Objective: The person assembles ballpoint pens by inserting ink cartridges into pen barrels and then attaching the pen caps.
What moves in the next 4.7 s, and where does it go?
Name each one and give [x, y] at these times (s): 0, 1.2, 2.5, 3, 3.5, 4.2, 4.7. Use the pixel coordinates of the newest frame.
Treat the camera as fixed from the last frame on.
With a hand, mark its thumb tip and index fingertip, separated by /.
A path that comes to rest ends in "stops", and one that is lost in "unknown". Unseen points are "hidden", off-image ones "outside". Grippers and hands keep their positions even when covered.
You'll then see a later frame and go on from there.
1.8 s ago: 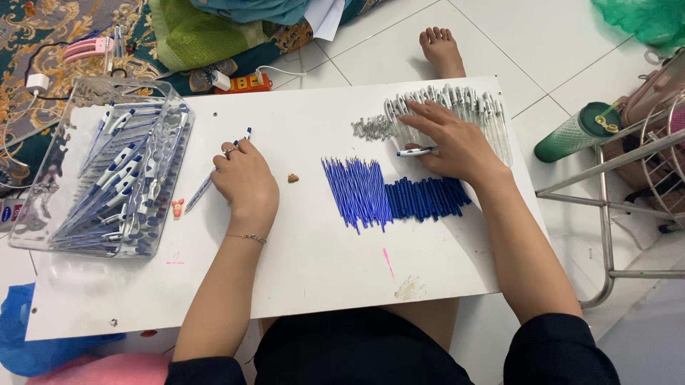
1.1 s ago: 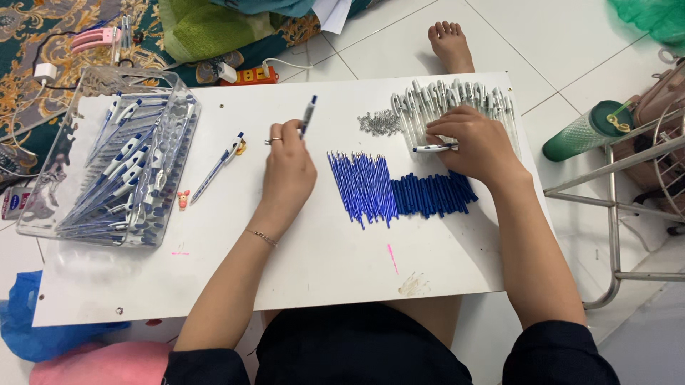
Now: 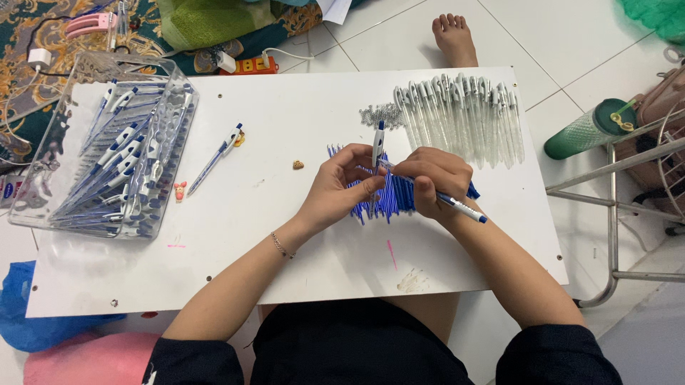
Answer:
blue and white ballpoint pen: [440, 197] [501, 119] [584, 124] [418, 94] [367, 97] [460, 131] [445, 141]
ballpoint pen with clear barrel: [377, 160] [379, 194] [538, 102] [428, 133] [444, 120] [465, 101] [446, 106]
thin blue ink cartridge: hidden hidden [407, 165] [373, 163] hidden hidden hidden
left hand: [385, 180]/[384, 155] [383, 202]/[393, 162] [385, 185]/[398, 199] [362, 188]/[349, 202] [356, 197]/[339, 219] [261, 138]/[253, 140] [235, 154]/[228, 136]
right hand: [424, 179]/[391, 172] [457, 95]/[454, 110] [568, 80]/[539, 87] [388, 113]/[400, 124] [362, 114]/[376, 110] [458, 116]/[447, 97] [443, 147]/[433, 116]

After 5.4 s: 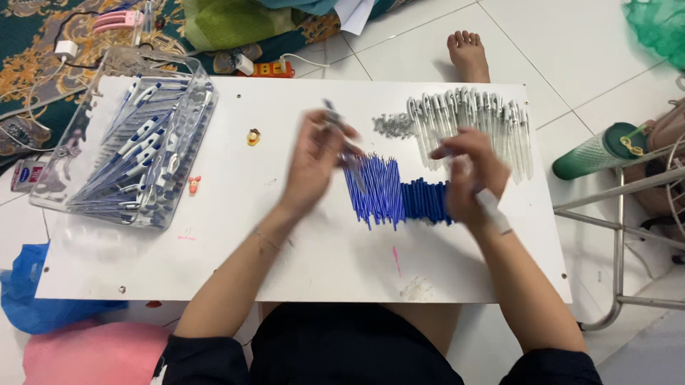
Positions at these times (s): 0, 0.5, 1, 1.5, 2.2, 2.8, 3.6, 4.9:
blue and white ballpoint pen: [482, 199] [440, 222] [431, 229] [470, 177] [492, 161] [435, 172] [581, 149] [428, 86]
ballpoint pen with clear barrel: [345, 144] [386, 180] [388, 178] [399, 198] [399, 218] [399, 183] [528, 125] [439, 134]
thin blue ink cartridge: hidden hidden hidden hidden hidden hidden [415, 176] [370, 187]
left hand: [338, 129]/[335, 116] [394, 190]/[380, 153] [391, 191]/[385, 156] [403, 204]/[408, 168] [403, 220]/[417, 178] [366, 153]/[368, 148] [398, 191]/[410, 192] [363, 189]/[356, 202]
right hand: [457, 161]/[439, 147] [391, 193]/[404, 196] [389, 191]/[397, 200] [408, 163]/[406, 164] [444, 140]/[440, 150] [431, 182]/[438, 186] [552, 110]/[522, 115] [424, 106]/[429, 113]

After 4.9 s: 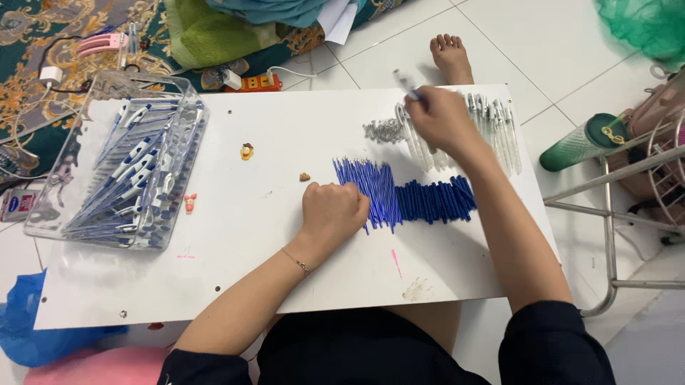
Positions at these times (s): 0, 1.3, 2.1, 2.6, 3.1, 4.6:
blue and white ballpoint pen: [410, 89] [446, 159] [453, 161] [452, 162] [447, 164] [431, 204]
bunch of ballpoint pens: hidden [125, 165] [116, 142] [169, 174] [235, 177] [228, 194]
left hand: [355, 193]/[349, 206] [151, 176]/[129, 142] [130, 162]/[111, 149] [194, 170]/[175, 132] [262, 181]/[244, 149] [368, 175]/[390, 173]
right hand: [408, 108]/[414, 114] [438, 147]/[438, 134] [445, 139]/[443, 143] [444, 139]/[443, 144] [444, 143]/[440, 148] [384, 185]/[396, 184]

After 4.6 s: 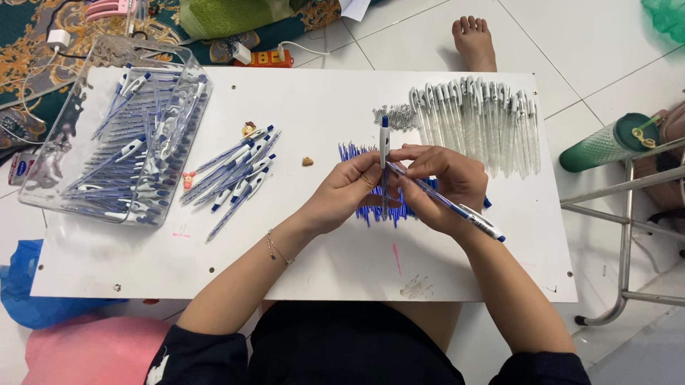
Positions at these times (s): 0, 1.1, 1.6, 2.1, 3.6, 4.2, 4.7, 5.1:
blue and white ballpoint pen: [447, 202] [531, 133] [452, 156] [500, 154] [379, 94] [499, 117] [474, 142] [465, 142]
ballpoint pen with clear barrel: [384, 164] [384, 194] [382, 180] [445, 144] [402, 117] [513, 108] hidden hidden
ballpoint pen with clear barrel: hidden hidden hidden hidden hidden hidden [265, 146] [308, 133]
left hand: [380, 165]/[404, 164] [387, 185]/[402, 190] [378, 175]/[375, 134] [384, 173]/[400, 179] [352, 186]/[345, 200] [295, 161]/[291, 160] [266, 169]/[263, 160] [308, 133]/[313, 120]
right hand: [397, 178]/[410, 177] [465, 118]/[470, 114] [447, 171]/[445, 167] [456, 131]/[450, 126] [384, 111]/[403, 115] [494, 123]/[496, 102] [475, 147]/[470, 114] [467, 149]/[463, 119]

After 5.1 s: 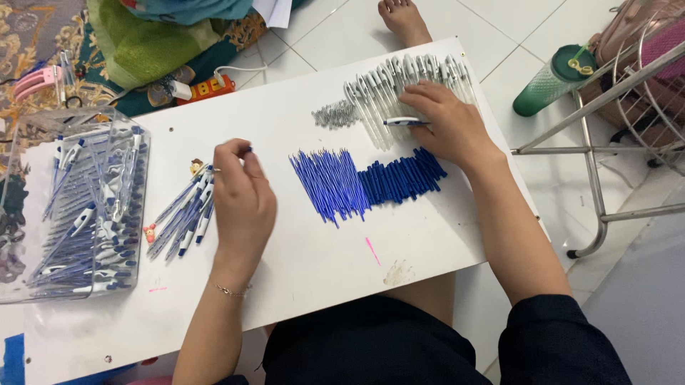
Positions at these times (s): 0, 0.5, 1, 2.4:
blue and white ballpoint pen: [409, 121] [417, 103] [389, 175] [390, 205]
ballpoint pen with clear barrel: [244, 158] [282, 154] [331, 177] [321, 181]
left hand: [243, 158]/[245, 144] [295, 158]/[287, 140] [313, 168]/[320, 141] [315, 174]/[325, 147]
right hand: [413, 127]/[400, 99] [423, 101]/[413, 78] [346, 172]/[344, 161] [346, 177]/[342, 177]

